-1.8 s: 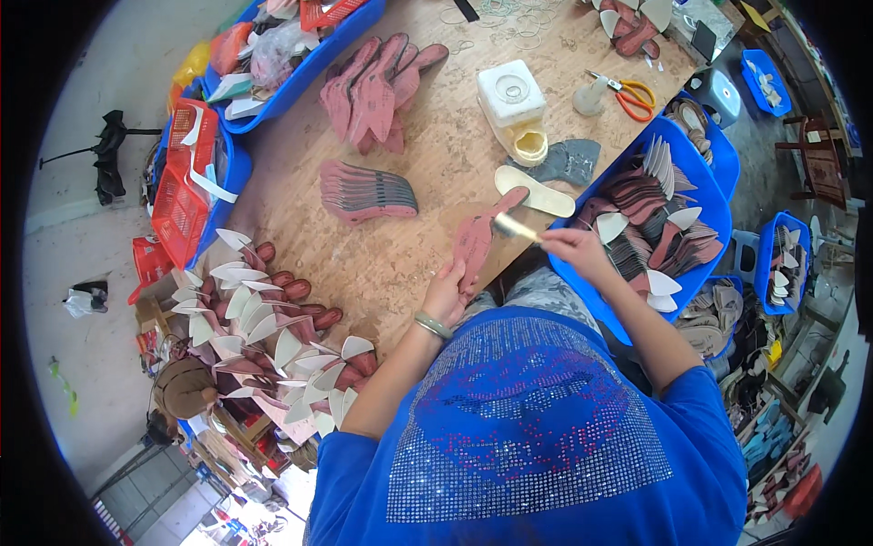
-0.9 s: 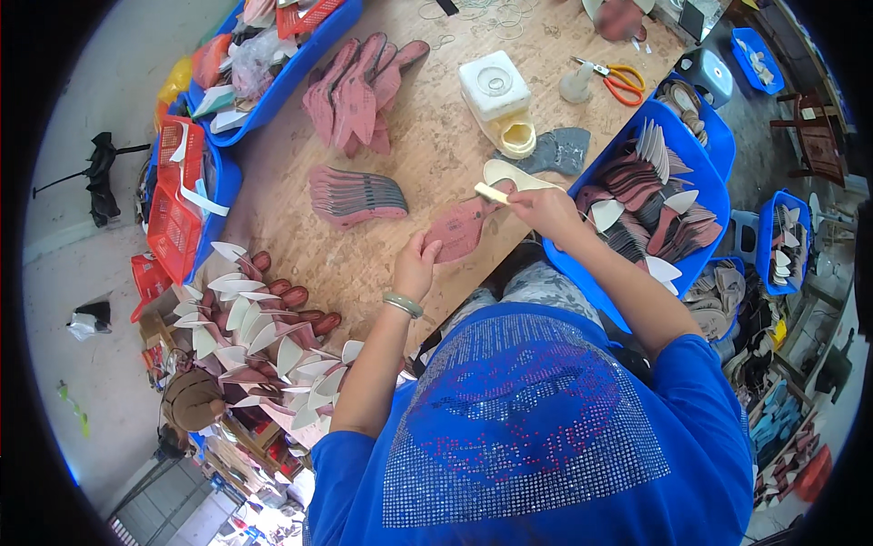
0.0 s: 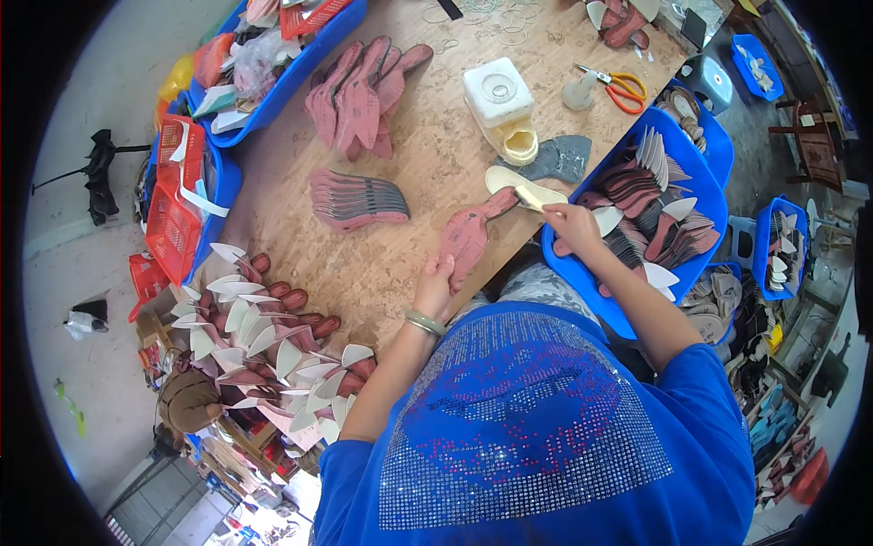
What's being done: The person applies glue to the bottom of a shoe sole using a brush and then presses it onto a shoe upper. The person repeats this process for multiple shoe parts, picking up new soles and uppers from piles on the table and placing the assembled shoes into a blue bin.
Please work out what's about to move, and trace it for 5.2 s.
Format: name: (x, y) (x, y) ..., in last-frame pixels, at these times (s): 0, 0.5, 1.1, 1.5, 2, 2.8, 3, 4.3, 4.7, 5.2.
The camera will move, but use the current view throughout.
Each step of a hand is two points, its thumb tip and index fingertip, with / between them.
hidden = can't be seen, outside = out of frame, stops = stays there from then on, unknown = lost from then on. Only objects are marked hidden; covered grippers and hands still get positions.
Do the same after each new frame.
cream-handled glue brush: (536, 203) (526, 183) (535, 150) (526, 234) (523, 199) (476, 237) (465, 240) (510, 231) (525, 188) (526, 189)
pink insole with white toe: (472, 232) (468, 228) (479, 227) (473, 228) (474, 228) (478, 227) (476, 228) (471, 233) (431, 228) (332, 105)
left hand: (450, 257)/(453, 255) (461, 258)/(449, 251) (452, 256)/(461, 263) (447, 257)/(455, 264) (446, 259)/(453, 264) (452, 261)/(461, 263) (452, 260)/(461, 264) (448, 259)/(455, 264) (398, 256)/(406, 260) (353, 165)/(342, 143)
right hand: (545, 216)/(544, 212) (546, 197)/(542, 191) (548, 160)/(550, 159) (546, 242)/(541, 235) (538, 205)/(536, 201) (492, 240)/(489, 236) (485, 244)/(483, 238) (529, 239)/(528, 232) (537, 195)/(536, 190) (547, 204)/(546, 196)

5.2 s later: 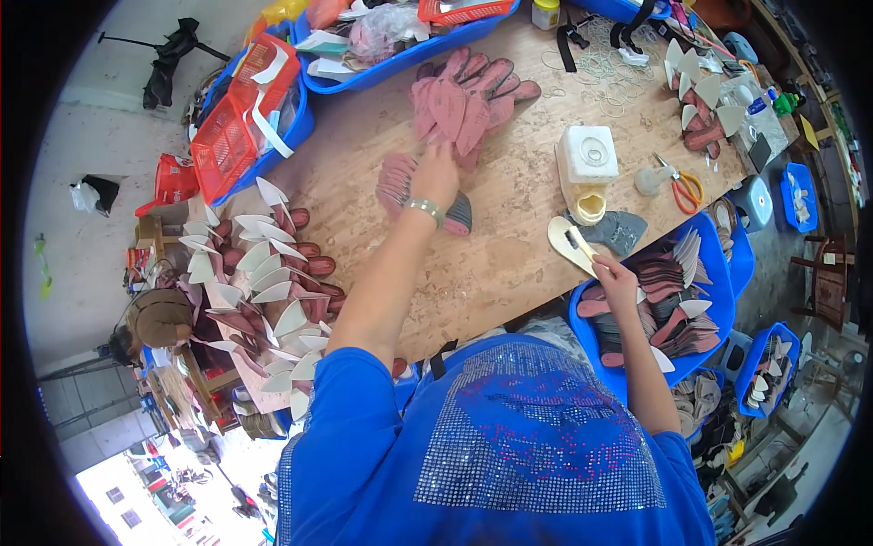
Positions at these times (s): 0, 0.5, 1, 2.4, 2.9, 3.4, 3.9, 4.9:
cream-handled glue brush: (584, 247) (611, 245) (614, 228) (549, 272) (581, 251) (535, 265) (584, 259) (605, 218)
pink insole with white toe: hidden (423, 220) (425, 232) (515, 271) (512, 260) (515, 269) (517, 263) (524, 260)
left hand: (446, 163)/(443, 139) (392, 216)/(381, 186) (386, 226)/(385, 218) (494, 294)/(501, 295) (481, 273)/(484, 264) (484, 278)/(483, 268) (488, 278)/(487, 277) (500, 288)/(493, 289)
right hand: (597, 267)/(597, 259) (620, 264)/(620, 257) (624, 245)/(626, 238) (564, 289)/(563, 281) (586, 263)/(585, 258) (554, 281)/(553, 271) (589, 272)/(588, 267) (613, 231)/(612, 231)

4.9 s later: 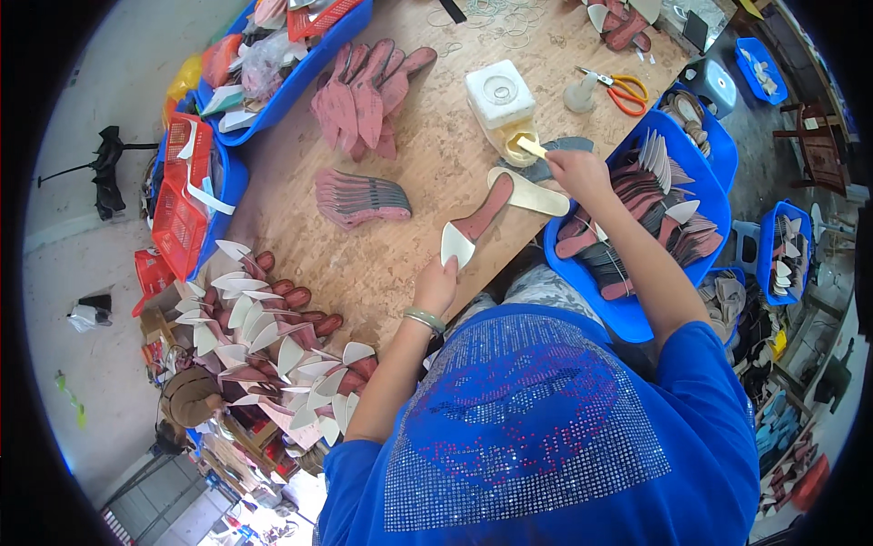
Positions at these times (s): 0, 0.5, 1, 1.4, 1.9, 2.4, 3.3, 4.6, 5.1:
cream-handled glue brush: (539, 152) (540, 155) (507, 254) (530, 203) (507, 199) (466, 240) (502, 255) (473, 181) (529, 173)
pink insole with white toe: (475, 224) (480, 230) (478, 230) (475, 231) (477, 230) (478, 229) (474, 230) (422, 211) (339, 96)
left hand: (457, 261)/(453, 263) (454, 256)/(460, 257) (448, 256)/(454, 258) (447, 256)/(451, 256) (449, 258)/(453, 255) (454, 259)/(459, 254) (449, 255)/(453, 255) (403, 245)/(401, 237) (334, 191)/(325, 172)
right hand: (552, 162)/(553, 163) (557, 168)/(559, 170) (530, 265)/(527, 258) (545, 210)/(545, 204) (522, 207)/(519, 201) (488, 247)/(486, 239) (520, 265)/(517, 257) (500, 197)/(489, 194) (554, 191)/(544, 186)

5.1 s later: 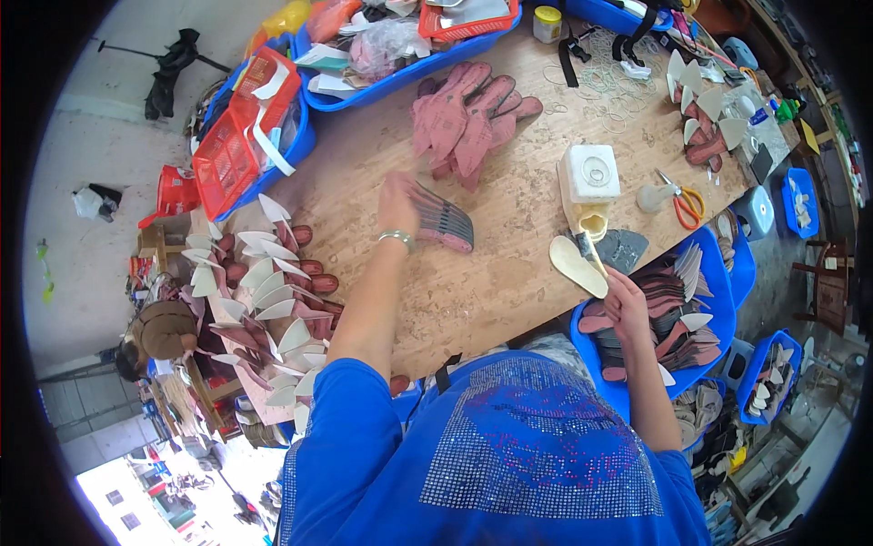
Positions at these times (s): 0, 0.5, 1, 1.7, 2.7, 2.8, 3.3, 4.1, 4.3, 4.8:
cream-handled glue brush: (596, 255) (610, 267) (601, 231) (574, 290) (558, 271) (556, 272) (558, 273) (545, 305) (588, 264) (596, 228)
pink insole with white toe: hidden (423, 247) (506, 286) (516, 296) (518, 284) (519, 285) (520, 288) (527, 279) (524, 282) (538, 287)
left hand: (404, 197)/(402, 176) (383, 234)/(384, 217) (474, 299)/(472, 295) (498, 307)/(502, 309) (494, 292)/(490, 285) (495, 293)/(490, 286) (495, 296)/(490, 294) (510, 309)/(500, 295) (508, 307)/(498, 297) (504, 306)/(509, 309)
right hand: (612, 279)/(604, 270) (623, 287)/(619, 281) (611, 243)/(611, 244) (590, 308)/(587, 301) (570, 283)/(569, 278) (569, 286)/(567, 280) (570, 285)/(568, 279) (564, 323)/(560, 314) (599, 285)/(598, 275) (607, 238)/(607, 237)

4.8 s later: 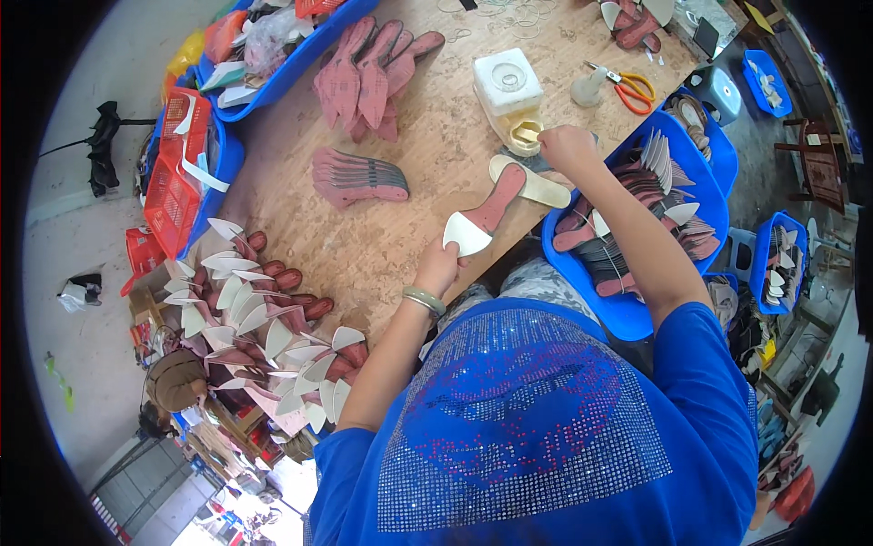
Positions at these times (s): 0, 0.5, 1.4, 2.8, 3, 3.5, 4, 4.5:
cream-handled glue brush: (532, 136) (532, 220) (522, 172) (540, 185) (522, 216) (476, 205) (469, 143) (567, 166)
pink insole with white toe: (486, 214) (481, 212) (480, 215) (478, 218) (478, 217) (467, 212) (338, 85) (351, 69)
left hand: (454, 245)/(462, 246) (448, 240)/(459, 235) (445, 241)/(454, 236) (442, 243)/(452, 233) (445, 243)/(454, 233) (432, 241)/(438, 233) (328, 142)/(320, 128) (328, 195)/(317, 176)
right hand: (547, 143)/(548, 143) (552, 232)/(546, 224) (539, 180)/(538, 177) (552, 198)/(550, 193) (539, 232)/(537, 225) (497, 219)/(490, 213) (499, 165)/(489, 156) (585, 188)/(579, 179)

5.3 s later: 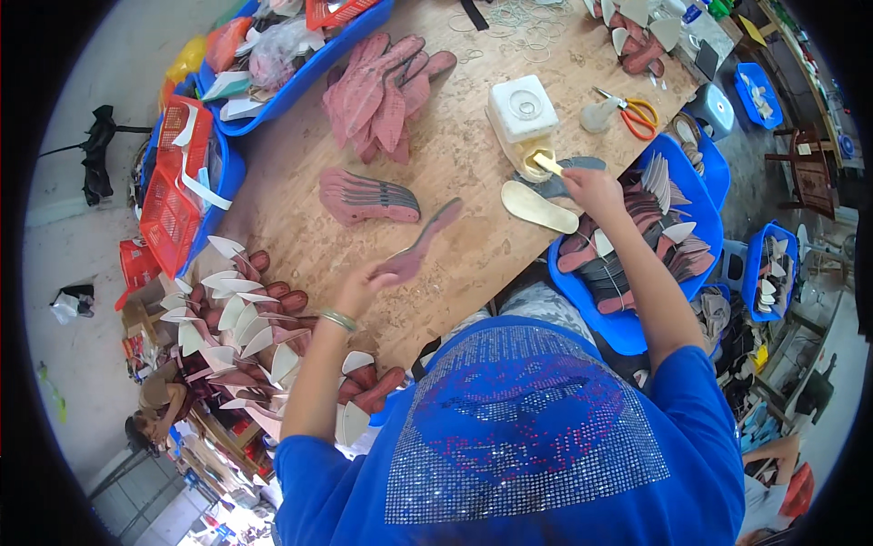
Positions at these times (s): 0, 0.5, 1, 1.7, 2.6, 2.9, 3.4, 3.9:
cream-handled glue brush: (554, 168) (564, 180) (514, 254) (534, 208) (547, 216) (527, 238) (558, 176) (558, 174)
pink insole with white toe: (415, 251) (487, 252) (482, 257) (476, 245) (476, 246) (483, 244) (493, 246) (491, 242)
left hand: (393, 275)/(393, 267) (472, 267)/(475, 261) (465, 277)/(471, 276) (453, 264)/(452, 257) (453, 267)/(449, 260) (475, 271)/(454, 251) (471, 277)/(472, 283) (466, 269)/(472, 270)
right hand: (568, 178)/(568, 175) (576, 195)/(575, 191) (539, 267)/(535, 257) (544, 219)/(544, 214) (557, 227)/(555, 222) (542, 254)/(539, 247) (570, 189)/(569, 186) (573, 190)/(574, 191)

